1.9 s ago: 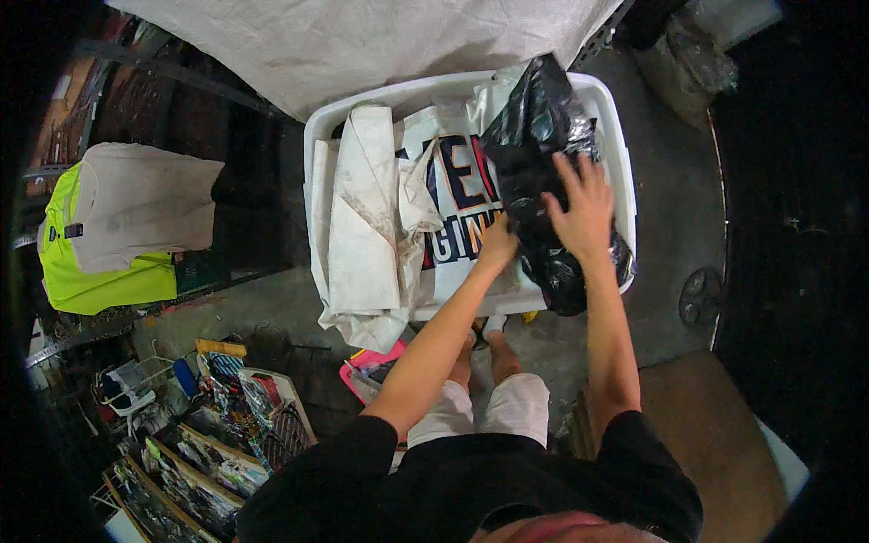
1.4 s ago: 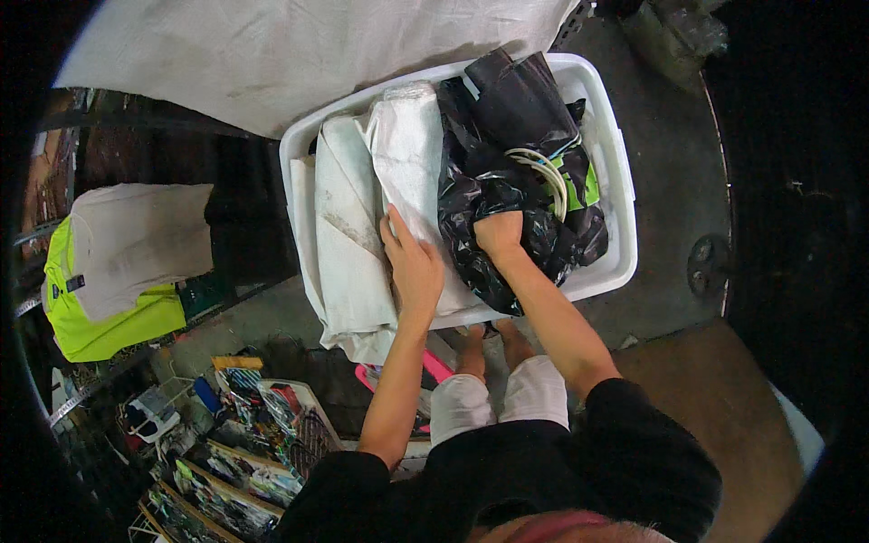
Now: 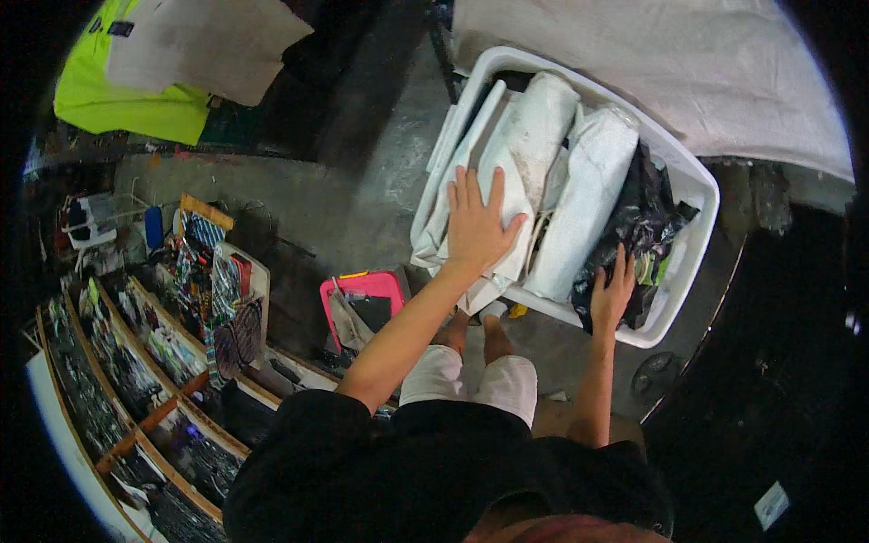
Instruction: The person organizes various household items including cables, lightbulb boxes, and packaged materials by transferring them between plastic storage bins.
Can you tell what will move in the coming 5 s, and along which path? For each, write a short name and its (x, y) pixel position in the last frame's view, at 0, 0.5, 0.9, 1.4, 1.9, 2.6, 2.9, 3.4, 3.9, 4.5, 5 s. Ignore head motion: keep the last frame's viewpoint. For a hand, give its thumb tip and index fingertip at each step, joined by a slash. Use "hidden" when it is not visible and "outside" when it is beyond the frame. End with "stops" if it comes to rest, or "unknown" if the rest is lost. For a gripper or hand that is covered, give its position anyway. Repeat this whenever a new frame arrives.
black plastic bag: (635, 233) (629, 214) (627, 229) (628, 227) (630, 232) (615, 252) stops
folded dirty white sack: (509, 183) (512, 167) (509, 176) (508, 165) (518, 166) (499, 166) (482, 238) stops
left hand: (520, 216)/(495, 169) (515, 199)/(490, 158) (461, 283)/(466, 269) (468, 247)/(476, 247) (484, 212)/(479, 187) (511, 171)/(513, 123) (442, 254)/(430, 230) (420, 365)/(415, 360) (425, 392)/(421, 391) (397, 341)/(398, 337) (391, 313)/(395, 314)
right hand: (605, 268)/(624, 242) (636, 205)/(642, 188) (581, 298)/(588, 285) (581, 282)/(588, 268) (581, 297)/(592, 278) (618, 296)/(624, 279) (638, 322)/(643, 311) (612, 329)/(622, 316) (660, 278)/(675, 269) (659, 299)/(683, 289) (402, 233)/(395, 225)

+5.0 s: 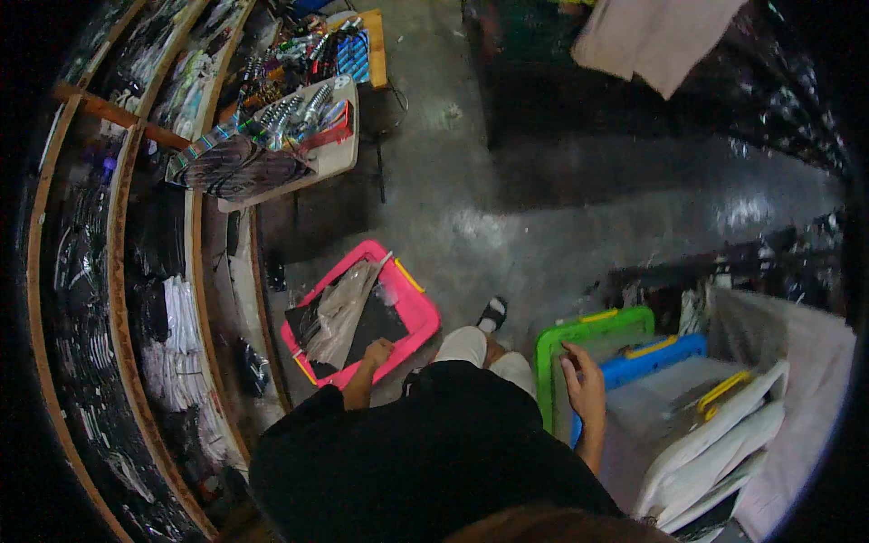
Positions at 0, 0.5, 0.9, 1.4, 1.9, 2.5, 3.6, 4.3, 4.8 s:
left hand: (392, 348)/(392, 350) (400, 297)/(397, 298) (389, 162)/(390, 170) outside outside outside outside outside outside
right hand: (567, 360)/(569, 342) (602, 262)/(602, 259) (496, 91)/(497, 92) outside outside outside outside outside outside

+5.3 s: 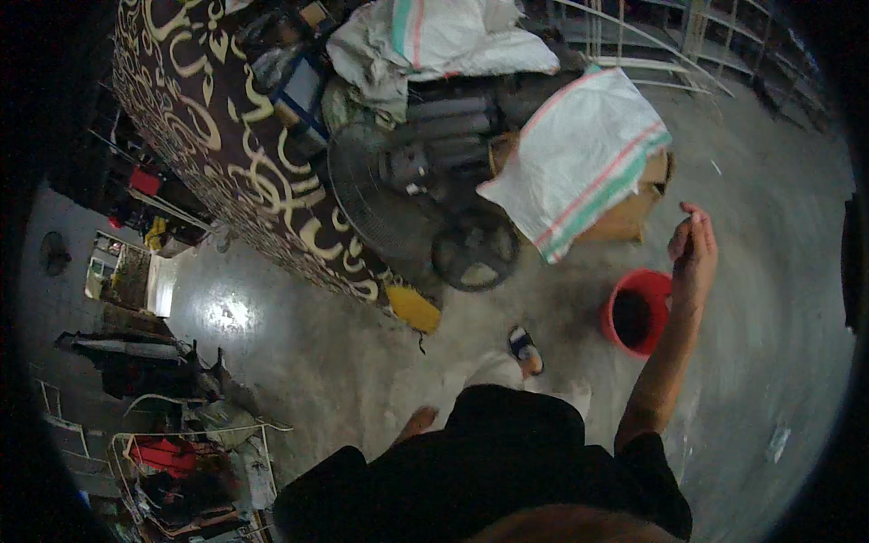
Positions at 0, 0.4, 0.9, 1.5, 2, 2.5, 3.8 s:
left hand: (439, 409)/(436, 401) (455, 272)/(456, 273) (498, 335)/(495, 335) (499, 316)/(492, 309) (484, 327)/(485, 329) (453, 328)/(453, 328) (441, 455)/(446, 459)
right hand: (691, 212)/(676, 206) (556, 157)/(549, 163) (546, 99)/(542, 106) (540, 120)/(537, 125) (507, 120)/(505, 127) (618, 264)/(621, 270) (506, 320)/(508, 318)

